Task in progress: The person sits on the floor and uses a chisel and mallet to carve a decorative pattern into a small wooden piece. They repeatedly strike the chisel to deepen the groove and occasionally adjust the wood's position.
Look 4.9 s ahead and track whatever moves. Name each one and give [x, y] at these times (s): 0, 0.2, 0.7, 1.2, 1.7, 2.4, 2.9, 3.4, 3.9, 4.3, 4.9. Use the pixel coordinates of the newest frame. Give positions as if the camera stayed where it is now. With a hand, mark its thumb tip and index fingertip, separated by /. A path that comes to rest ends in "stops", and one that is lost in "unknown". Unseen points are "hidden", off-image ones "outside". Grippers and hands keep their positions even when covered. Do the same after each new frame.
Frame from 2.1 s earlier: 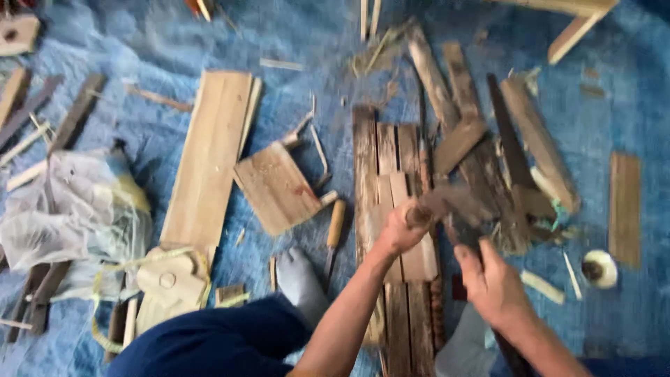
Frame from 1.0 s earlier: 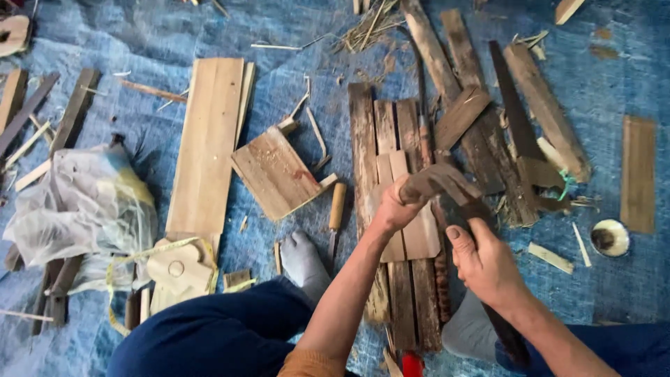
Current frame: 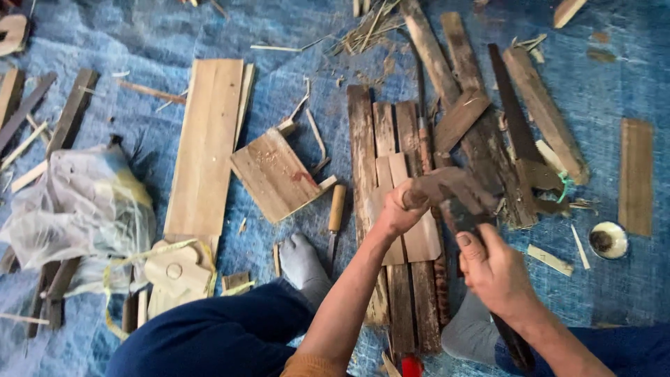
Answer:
claw hammer with dark handle: [474, 236] [471, 233] [502, 238] [473, 233] [486, 241] [471, 238] [468, 239] [474, 234] [495, 219] [478, 232] [526, 212]
left hand: [431, 199]/[425, 182] [426, 201]/[425, 186] [436, 203]/[428, 199] [432, 203]/[424, 195] [435, 206]/[427, 201] [425, 203]/[415, 204] [429, 205]/[426, 198] [438, 198]/[430, 197] [434, 193]/[418, 198] [431, 201]/[427, 194] [435, 197]/[419, 202]
right hand: [463, 238]/[459, 244] [452, 239]/[460, 249] [529, 254]/[494, 245] [472, 239]/[463, 244] [483, 237]/[479, 255] [453, 246]/[461, 259] [456, 248]/[455, 258] [480, 255]/[476, 251] [498, 230]/[487, 239] [470, 237]/[474, 245] [531, 248]/[511, 234]

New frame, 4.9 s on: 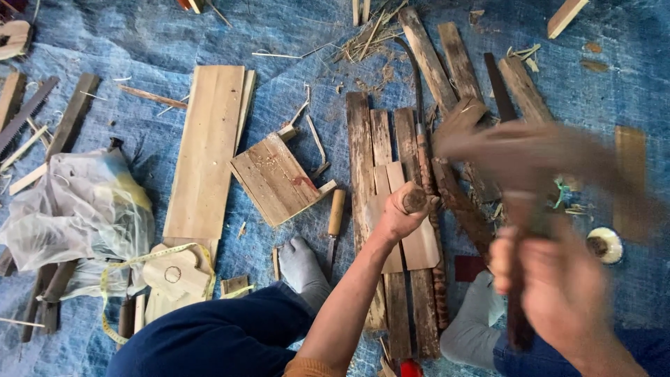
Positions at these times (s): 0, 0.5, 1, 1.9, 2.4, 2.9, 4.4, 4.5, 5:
claw hammer with dark handle: [523, 215] [479, 234] [615, 269] [609, 271] [497, 229] [482, 237] [510, 229] stops
chisel with brown wooden handle: [411, 203] [413, 207] [414, 202] [410, 204] [413, 204] [416, 206] [456, 185] [454, 186] [438, 199]
small shaped wooden piece with centre hole: [412, 241] [412, 241] [412, 241] [412, 241] [412, 241] [412, 241] [413, 212] [412, 212] [406, 211]
left hand: [434, 201]/[418, 206] [432, 203]/[424, 200] [434, 201]/[418, 207] [433, 202]/[415, 208] [430, 204]/[421, 207] [438, 207]/[426, 207] [393, 241]/[375, 230] [393, 242]/[373, 234] [389, 244]/[373, 236]
right hand: [528, 250]/[508, 236] [469, 233]/[474, 253] [597, 282]/[561, 249] [595, 307]/[558, 254] [491, 229]/[479, 232] [476, 239]/[473, 255] [437, 186]/[441, 190] [436, 184]/[442, 183] [418, 200]/[427, 195]

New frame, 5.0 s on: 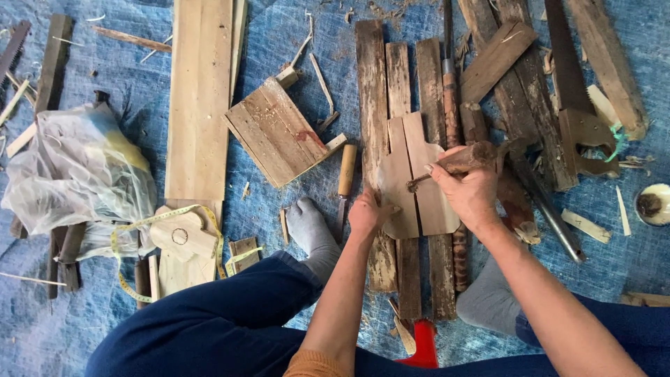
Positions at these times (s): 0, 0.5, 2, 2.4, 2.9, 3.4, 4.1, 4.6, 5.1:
claw hammer with dark handle: [538, 197] [538, 197] [538, 197] [538, 197] [538, 197] [528, 188] [509, 203] [493, 268] [491, 256]
chisel with brown wooden handle: [452, 165] [452, 166] [436, 176] [437, 178] [434, 183] [425, 177] [425, 184] [430, 188] [426, 191]
small shaped wooden piece with centre hole: [412, 182] [411, 183] [409, 184] [417, 224] stops
left hand: [395, 211]/[377, 203] [395, 211]/[375, 203] [392, 210]/[378, 205] [393, 213]/[381, 200] [457, 185]/[453, 171] [456, 180]/[438, 179] [450, 189]/[446, 185] [451, 196]/[449, 191] [443, 190]/[431, 197]
right hand: [427, 166]/[439, 160] [425, 166]/[439, 157] [415, 178]/[427, 168] [413, 181]/[426, 169] [418, 199]/[426, 196] [525, 197]/[541, 180] [489, 189]/[497, 187] [457, 262]/[483, 224] [466, 257]/[481, 218]

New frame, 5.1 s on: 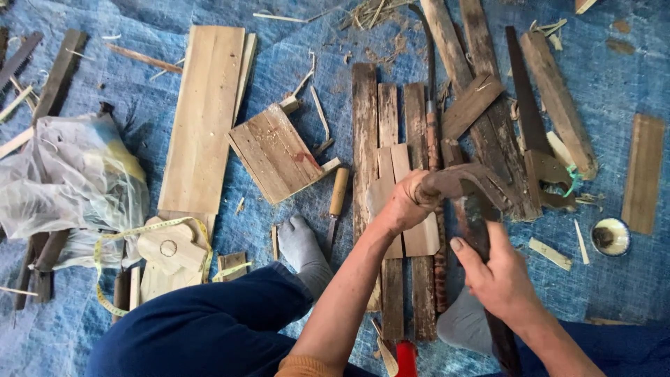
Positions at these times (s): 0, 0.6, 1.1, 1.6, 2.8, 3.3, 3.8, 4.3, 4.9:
claw hammer with dark handle: [479, 243] [476, 238] [530, 233] [477, 248] [552, 224] [472, 248] [614, 304] [480, 240] [495, 247]
right hand: [459, 246]/[470, 216] [452, 251]/[466, 236] [511, 269]/[502, 249] [455, 245]/[462, 227] [543, 242]/[531, 247] [460, 245]/[471, 245] [594, 282]/[600, 284] [457, 235]/[473, 253] [485, 242]/[485, 235]

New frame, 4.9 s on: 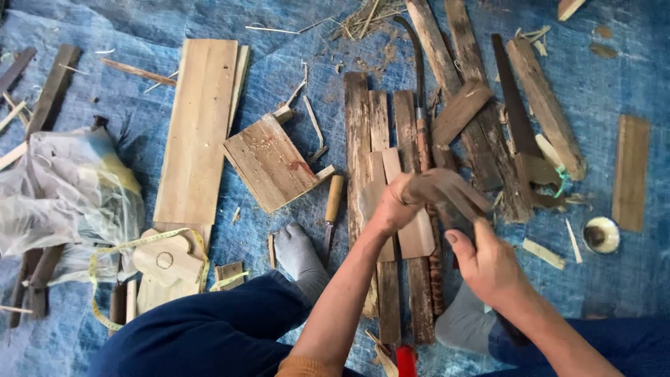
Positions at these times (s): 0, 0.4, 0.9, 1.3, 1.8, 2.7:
claw hammer with dark handle: [471, 236] [471, 236] [500, 231] [475, 231] [471, 229] [480, 236]
chisel with brown wooden handle: [407, 193] [400, 191] [396, 179] [404, 189] [407, 191] [412, 190]
left hand: [424, 199]/[425, 192] [419, 196]/[413, 187] [428, 185]/[413, 185] [428, 190]/[420, 184] [424, 193]/[418, 197] [431, 197]/[427, 187]
right hand: [467, 234]/[468, 229] [452, 214]/[455, 241] [501, 199]/[489, 222] [463, 211]/[462, 228] [471, 242]/[476, 259] [473, 226]/[471, 228]

